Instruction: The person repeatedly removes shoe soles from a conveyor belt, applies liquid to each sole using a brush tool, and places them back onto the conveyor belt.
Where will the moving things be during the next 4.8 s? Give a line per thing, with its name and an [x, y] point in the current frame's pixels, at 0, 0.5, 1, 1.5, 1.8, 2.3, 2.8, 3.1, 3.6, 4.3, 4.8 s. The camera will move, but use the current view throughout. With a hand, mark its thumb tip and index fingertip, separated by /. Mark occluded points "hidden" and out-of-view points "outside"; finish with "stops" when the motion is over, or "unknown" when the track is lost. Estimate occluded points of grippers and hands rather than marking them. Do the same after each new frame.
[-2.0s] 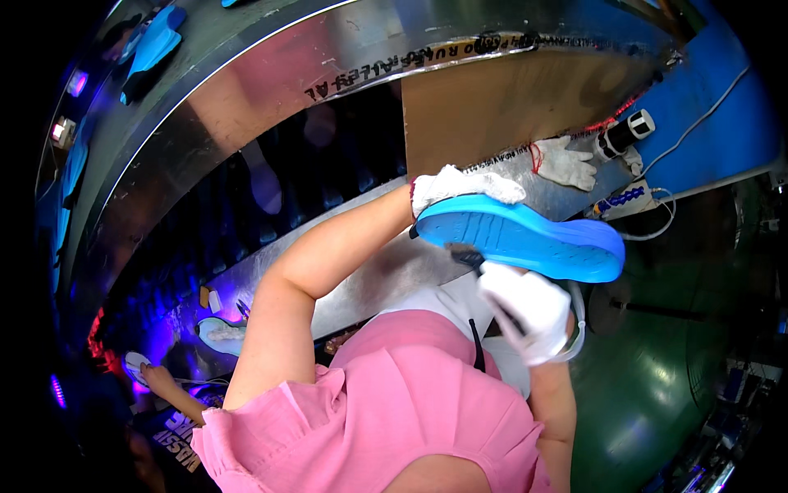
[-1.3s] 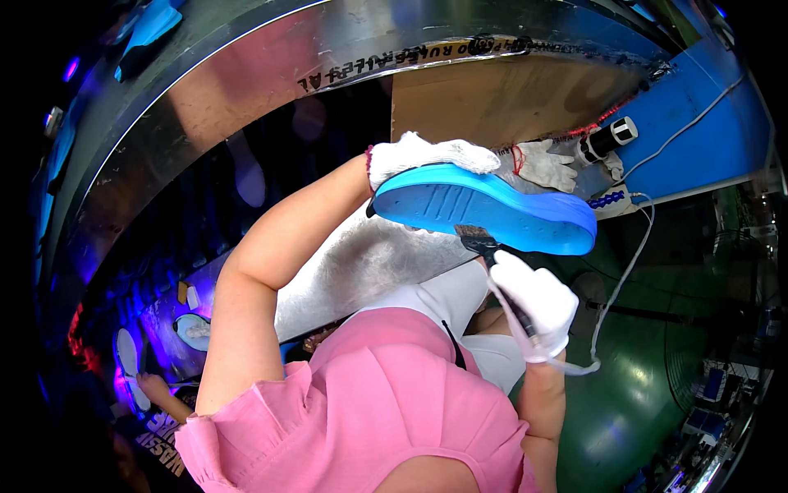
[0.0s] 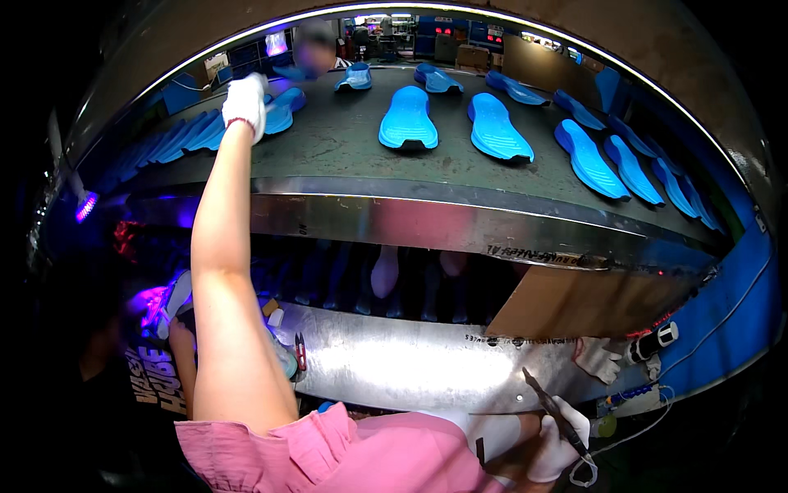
black brush tool with hose: [557, 415] [562, 415] [575, 429] [518, 399] [519, 398] [551, 399] [525, 406] [523, 410] [538, 407] [533, 416] [529, 413]
blue shoe sole: [261, 89] [385, 78] stops
blue shoe sole: [250, 124] [250, 124] [521, 368] [518, 368] [543, 369] [544, 346] [549, 381] [541, 392] [542, 371] [366, 131] [352, 120]
blue shoe sole: hidden hidden hidden hidden hidden hidden hidden hidden hidden [251, 133] [235, 122]
left hand: [273, 86]/[276, 82] [290, 138]/[288, 122] [475, 415]/[486, 409] [488, 356]/[513, 377] [507, 359]/[535, 375] [508, 321]/[551, 348] [545, 343]/[547, 359] [551, 355]/[548, 365] [543, 337]/[559, 337] [302, 158]/[398, 150] [235, 147]/[227, 148]
right hand: [544, 420]/[562, 407] [553, 419]/[565, 410] [573, 421]/[576, 418] [509, 388]/[516, 388] [514, 388]/[522, 383] [534, 394]/[545, 390] [508, 404]/[520, 395] [516, 413]/[523, 401] [532, 416]/[536, 400] [512, 418]/[535, 408] [512, 412]/[527, 403]

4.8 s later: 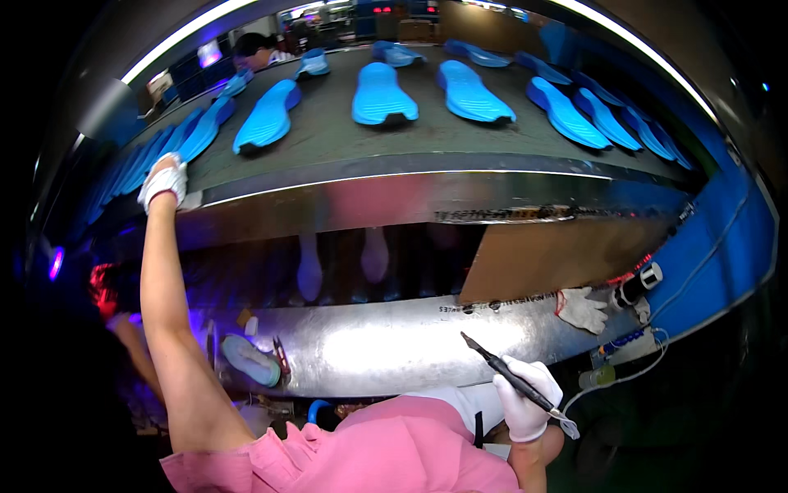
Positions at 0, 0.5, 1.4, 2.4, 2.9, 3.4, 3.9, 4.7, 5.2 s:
black brush tool with hose: [513, 378] [549, 363] [518, 354] [491, 376] [487, 390] [498, 390] [521, 397] [584, 382] [562, 364]
blue shoe sole: [176, 141] [244, 130] [499, 336] [531, 312] [524, 354] [519, 331] [515, 323] [478, 311] [276, 71]
left hand: [179, 166]/[173, 168] [226, 207]/[229, 196] [472, 327]/[500, 350] [498, 279]/[535, 309] [514, 318]/[519, 320] [509, 306]/[534, 301] [495, 304]/[516, 286] [444, 287]/[492, 312] [225, 68]/[324, 57]
right hand: [495, 380]/[509, 369] [545, 364]/[552, 358] [505, 348]/[509, 350] [482, 372]/[493, 362] [487, 392]/[485, 376] [499, 393]/[495, 379] [521, 394]/[511, 377] [577, 383]/[586, 371] [558, 372]/[568, 358]

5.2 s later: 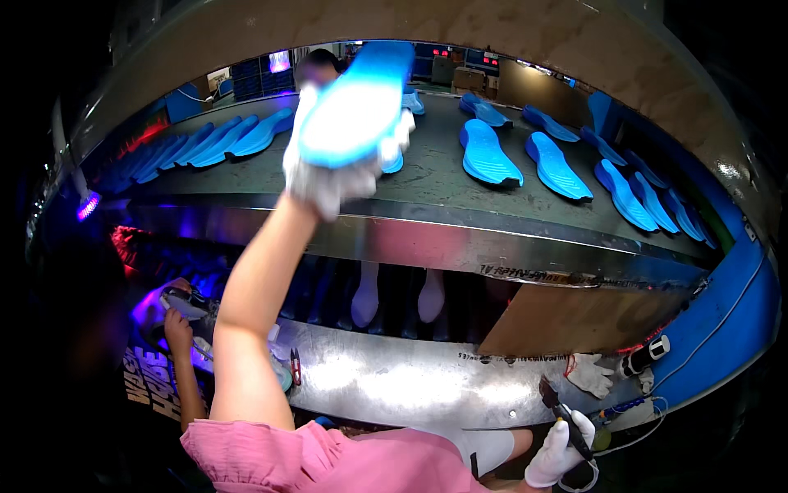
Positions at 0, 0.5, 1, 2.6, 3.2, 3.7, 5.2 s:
black brush tool with hose: [566, 419] [547, 421] [537, 422] [512, 413] [491, 422] [508, 414] [502, 424]
blue shoe sole: [225, 141] [225, 141] [236, 141] [517, 381] [540, 364] [539, 354] [545, 394]
left hand: [312, 87]/[406, 104] [244, 160]/[237, 158] [259, 161]/[253, 154] [481, 369]/[507, 392] [490, 363]/[529, 388] [490, 342]/[529, 365] [527, 350]/[535, 371]
right hand: [561, 425]/[573, 414] [538, 423]/[552, 414] [528, 423]/[543, 415] [502, 405]/[508, 404] [498, 407]/[505, 400] [502, 408]/[509, 402] [496, 418]/[502, 406]

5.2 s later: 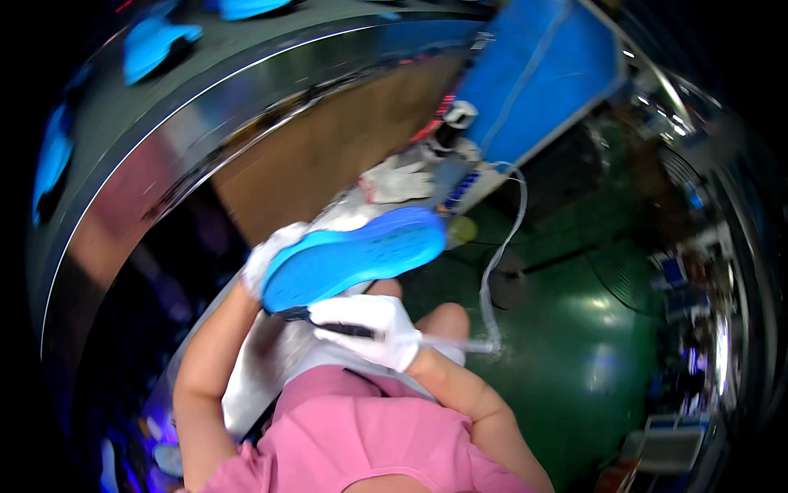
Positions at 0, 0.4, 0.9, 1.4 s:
black brush tool with hose: [339, 327] [328, 328] [331, 326] [356, 324]
left hand: [302, 223]/[332, 232] [294, 221]/[321, 236] [294, 222]/[308, 231] [323, 238]/[340, 215]
right hand: [327, 326]/[320, 311] [324, 329]/[317, 315] [328, 329]/[316, 313] [359, 324]/[347, 315]

